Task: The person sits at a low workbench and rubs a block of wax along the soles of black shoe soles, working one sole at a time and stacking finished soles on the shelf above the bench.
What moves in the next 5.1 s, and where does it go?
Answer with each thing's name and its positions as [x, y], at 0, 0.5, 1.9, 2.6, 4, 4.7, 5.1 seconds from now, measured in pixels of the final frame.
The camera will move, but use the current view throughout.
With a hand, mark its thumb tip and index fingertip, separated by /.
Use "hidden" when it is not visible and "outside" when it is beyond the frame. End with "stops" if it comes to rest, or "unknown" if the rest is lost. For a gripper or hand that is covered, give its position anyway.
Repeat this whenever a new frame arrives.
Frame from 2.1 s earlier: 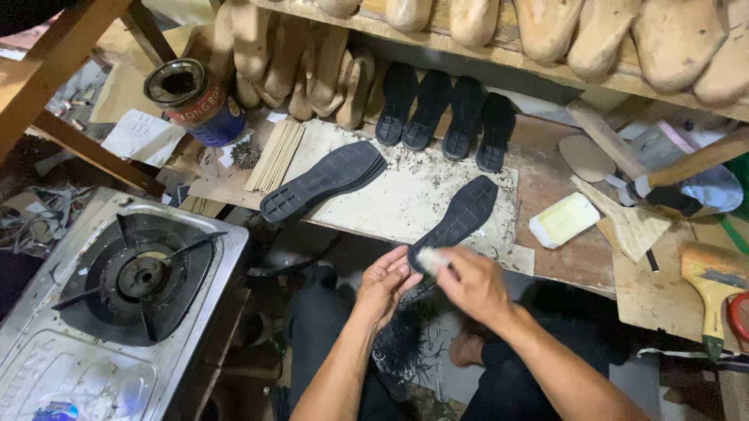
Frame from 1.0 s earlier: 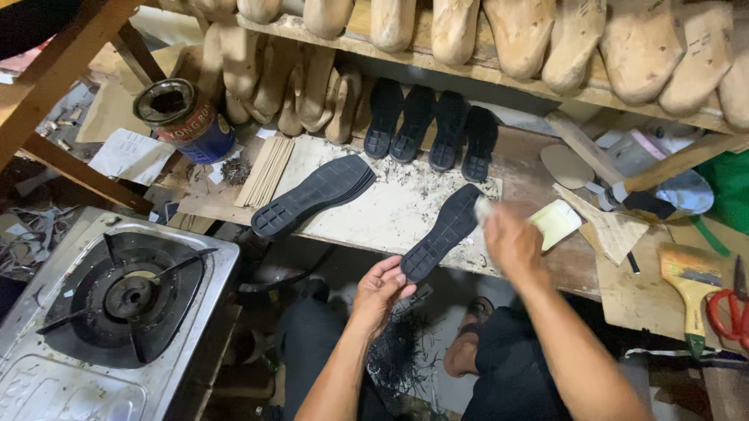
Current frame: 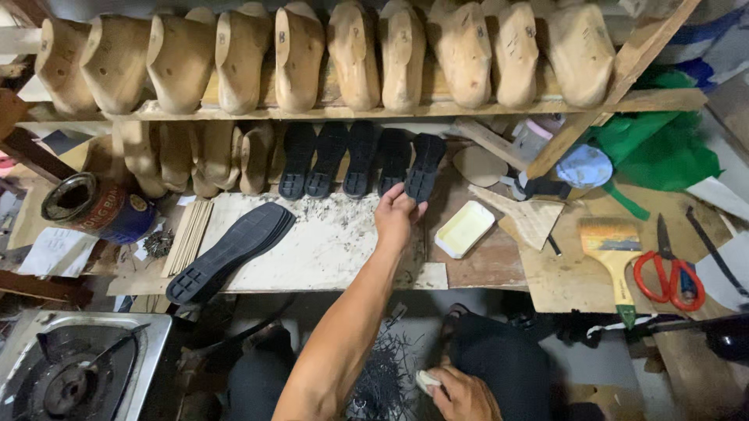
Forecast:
small whitish applicator block: [427, 381] [427, 379] [480, 230] [469, 223] [402, 212] [391, 207] [374, 260]
black rubber shoe sole: [231, 249] [231, 249] [357, 244] [360, 266] [367, 262] stops
left hand: [410, 198]/[402, 181] [420, 185]/[409, 170] [331, 280]/[322, 262] [313, 319]/[313, 299] [327, 309]/[336, 291] stops
right hand: [433, 388]/[434, 373] [427, 383]/[427, 364] [480, 243]/[489, 237] [468, 230]/[472, 216] [400, 219]/[402, 213] [390, 213]/[389, 200] [381, 259]/[380, 248]

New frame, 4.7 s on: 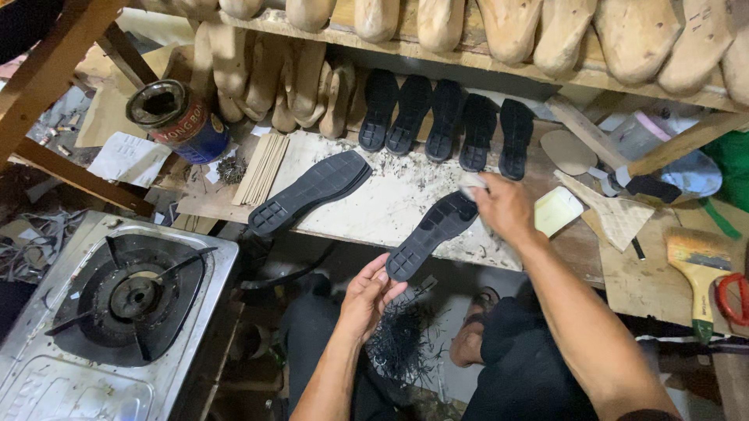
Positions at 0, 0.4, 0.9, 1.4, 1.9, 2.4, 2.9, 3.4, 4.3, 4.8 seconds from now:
small whitish applicator block: [472, 184] [445, 235] [440, 209] [395, 263] [423, 257] [430, 249] [416, 238] [481, 198] [464, 353] [464, 354]
black rubber shoe sole: [432, 233] [431, 233] [429, 230] [435, 222] [437, 225] [439, 225] [444, 220] [439, 231] [384, 125] [374, 109]
left hand: [384, 274]/[391, 256] [385, 274]/[390, 256] [388, 272]/[389, 254] [389, 270]/[391, 252] [390, 269]/[392, 253] [390, 273]/[393, 256] [388, 271]/[395, 258] [392, 277]/[396, 259] [350, 159]/[341, 142] [352, 128]/[346, 119]
right hand: [470, 189]/[470, 176] [454, 235]/[453, 223] [441, 214]/[441, 204] [414, 269]/[397, 254] [435, 266]/[429, 250] [437, 256]/[439, 244] [426, 246]/[423, 236] [486, 205]/[485, 195] [469, 359]/[467, 345] [467, 359]/[467, 348]

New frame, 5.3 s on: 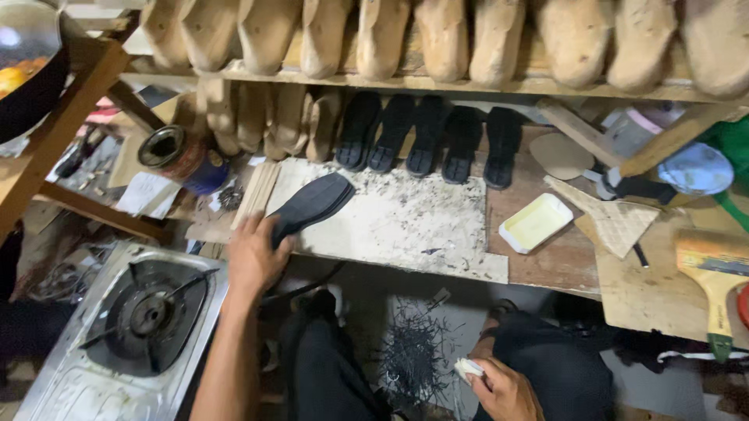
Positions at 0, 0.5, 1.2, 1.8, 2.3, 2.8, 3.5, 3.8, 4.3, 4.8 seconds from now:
small whitish applicator block: [467, 370] [473, 363] [477, 202] [467, 190] [467, 219] [413, 236] [470, 185] [459, 212] [411, 249] [402, 296]
black rubber shoe sole: [307, 206] [288, 216] [419, 248] [421, 244] [421, 245] [416, 244] [427, 242] [426, 242] [431, 234] [427, 236]
left hand: [292, 241]/[276, 216] [287, 247]/[272, 227] [377, 291]/[381, 271] [384, 292]/[387, 272] [383, 290]/[388, 272] [387, 288]/[392, 271] [388, 288]/[394, 271] [389, 287]/[394, 271] [390, 284]/[397, 269] [387, 280]/[391, 264]
right hand: [471, 374]/[469, 360] [475, 372]/[476, 364] [471, 210]/[481, 206] [470, 196]/[471, 186] [464, 227]/[467, 217] [423, 239]/[417, 228] [477, 188]/[476, 179] [465, 216]/[467, 202] [418, 248]/[414, 236] [425, 294]/[404, 284]

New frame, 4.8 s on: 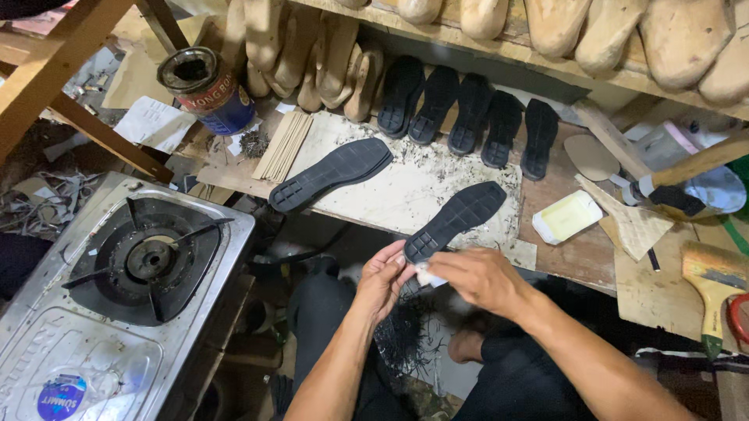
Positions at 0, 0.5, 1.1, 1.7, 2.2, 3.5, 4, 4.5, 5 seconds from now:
small whitish applicator block: [428, 275] [440, 245] [507, 176] [477, 311] [464, 345] [456, 337] [461, 332] [593, 253] [569, 217]
black rubber shoe sole: [453, 220] [458, 221] [458, 223] [453, 226] [429, 179] [435, 106] stops
black rubber shoe sole: [330, 173] [330, 173] [330, 173] [330, 173] [330, 173] [324, 174] [413, 174] [446, 228] [447, 229]
left hand: [400, 258]/[406, 242] [403, 263]/[408, 249] [404, 264]/[411, 249] [403, 265]/[407, 251] [397, 206]/[391, 180] [284, 216]/[280, 184] [389, 206]/[380, 184] [388, 269]/[384, 245] [391, 266]/[395, 247]
right hand: [451, 276]/[433, 264] [448, 253]/[446, 238] [511, 181]/[511, 169] [485, 323]/[485, 303] [471, 351]/[470, 339] [458, 343]/[460, 329] [460, 332]/[460, 320] [590, 262]/[596, 260] [565, 225]/[572, 220]

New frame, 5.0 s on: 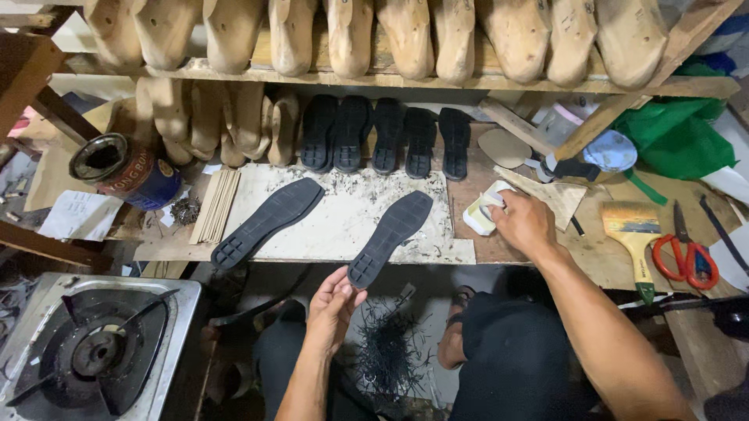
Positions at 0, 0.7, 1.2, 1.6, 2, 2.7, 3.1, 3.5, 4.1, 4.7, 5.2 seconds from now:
small whitish applicator block: [494, 200] [447, 200] [419, 183] [431, 184] [425, 213] [383, 232] [363, 252] [358, 261] [394, 251] [393, 219] [452, 193]
black rubber shoe sole: [390, 239] [391, 238] [388, 236] [393, 234] [391, 234] [392, 233] [395, 226] [400, 221] [397, 226] [394, 231] [399, 227]
left hand: [347, 287]/[348, 268] [351, 287]/[352, 269] [354, 283]/[356, 266] [355, 284]/[357, 267] [357, 285]/[359, 268] [357, 284]/[360, 266] [356, 281]/[361, 266] [356, 280]/[359, 263] [360, 279]/[362, 263] [364, 279]/[366, 264] [366, 278]/[370, 265]
right hand: [492, 208]/[498, 202] [448, 207]/[452, 199] [417, 188]/[418, 179] [429, 192]/[430, 181] [429, 221]/[428, 210] [388, 232]/[385, 223] [372, 255]/[365, 246] [377, 262]/[359, 251] [395, 259]/[396, 248] [403, 224]/[400, 212] [452, 201]/[458, 192]

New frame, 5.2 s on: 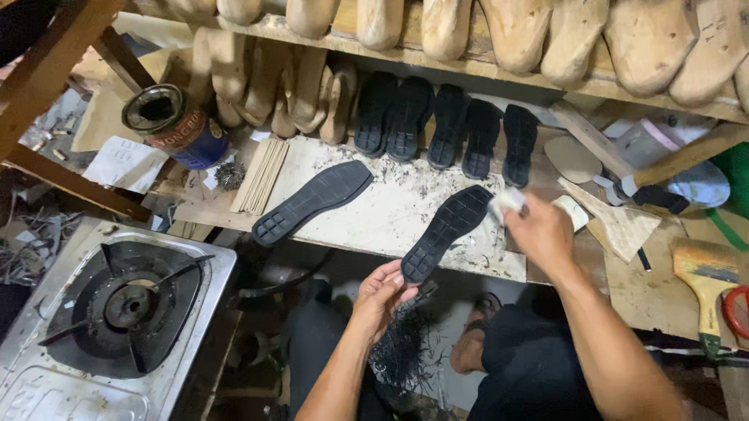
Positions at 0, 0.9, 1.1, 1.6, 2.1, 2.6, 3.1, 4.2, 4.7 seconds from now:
small whitish applicator block: [507, 203] [478, 347] [476, 345] [473, 344] [474, 340] [512, 280] [481, 184] [463, 213] [432, 217]
black rubber shoe sole: [446, 232] [457, 147] [447, 125] stops
black rubber shoe sole: [312, 201] [312, 201] [312, 201] [312, 201] [310, 194] [424, 226] stops
left hand: [400, 276]/[405, 264] [415, 185]/[416, 168] [421, 153]/[421, 140] [421, 193]/[417, 182] [291, 229]/[283, 208] [404, 256]/[394, 248] [370, 271]/[366, 254] [380, 270]/[381, 260] [385, 268]/[384, 257]
right hand: [507, 212]/[513, 203] [481, 355]/[480, 344] [479, 354]/[478, 339] [477, 352]/[478, 338] [477, 347]/[476, 330] [507, 289]/[508, 280] [475, 189]/[483, 184] [469, 221]/[467, 210] [442, 223]/[438, 210]

